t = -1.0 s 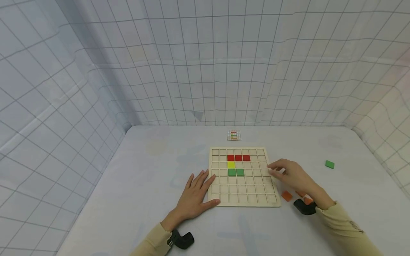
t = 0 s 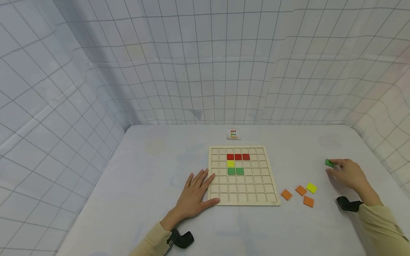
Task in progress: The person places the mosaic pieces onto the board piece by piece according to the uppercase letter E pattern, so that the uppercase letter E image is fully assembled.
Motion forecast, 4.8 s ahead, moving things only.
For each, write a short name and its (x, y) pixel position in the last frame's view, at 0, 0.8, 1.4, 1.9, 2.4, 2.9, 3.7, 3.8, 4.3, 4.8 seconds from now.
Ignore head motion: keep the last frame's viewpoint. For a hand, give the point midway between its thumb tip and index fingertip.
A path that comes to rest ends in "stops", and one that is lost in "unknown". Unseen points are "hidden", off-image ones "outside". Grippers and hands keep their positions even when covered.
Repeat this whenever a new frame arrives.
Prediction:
green square tile: (329, 163) (322, 165) (309, 170) (278, 171) (254, 170) (248, 172) stops
right hand: (321, 166) (315, 167) (303, 172) (273, 172) (250, 169) (244, 170) (245, 170) (245, 170) (248, 176) (282, 176)

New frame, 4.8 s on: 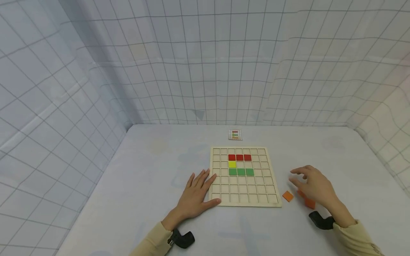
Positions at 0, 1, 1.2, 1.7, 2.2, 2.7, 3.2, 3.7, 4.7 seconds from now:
yellow square tile: (312, 188) (311, 184) (308, 180) (306, 178) (305, 177) (274, 177) (242, 181) (233, 180) (233, 180)
right hand: (283, 177) (302, 185) (298, 182) (296, 180) (295, 178) (266, 180) (237, 180) (228, 179) (229, 181)

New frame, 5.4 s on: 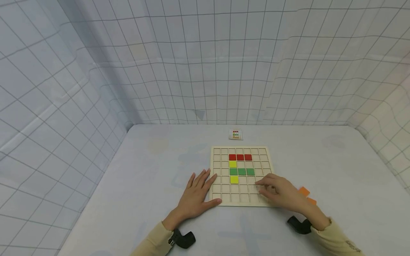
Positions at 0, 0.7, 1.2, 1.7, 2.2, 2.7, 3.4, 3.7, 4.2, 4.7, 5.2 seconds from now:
orange square tile: (289, 195) (289, 195) (286, 190) (287, 189) (283, 184) (258, 185) (237, 189) stops
right hand: (250, 188) (282, 197) (279, 192) (278, 190) (273, 186) (251, 187) (230, 188) (229, 187) (229, 188) (229, 189) (237, 192)

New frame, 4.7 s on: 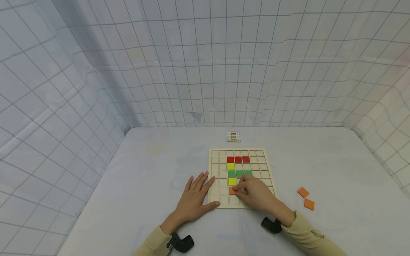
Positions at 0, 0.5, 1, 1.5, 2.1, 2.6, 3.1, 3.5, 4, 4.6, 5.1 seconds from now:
orange square tile: (303, 193) (303, 193) (302, 193) (301, 193) (301, 191) (295, 187) (271, 181) (251, 189) (241, 190) stops
right hand: (227, 192) (235, 194) (272, 186) (286, 189) (292, 193) (285, 188) (262, 182) (245, 188) (235, 189) (237, 190) (244, 195)

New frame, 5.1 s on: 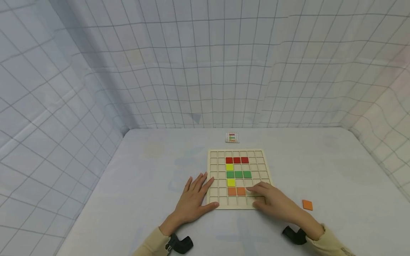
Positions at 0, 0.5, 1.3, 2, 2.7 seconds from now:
orange square tile: (307, 205) (305, 203) (301, 200) (286, 192) (251, 190)
right hand: (243, 196) (277, 195) (288, 200) (275, 192) (244, 189)

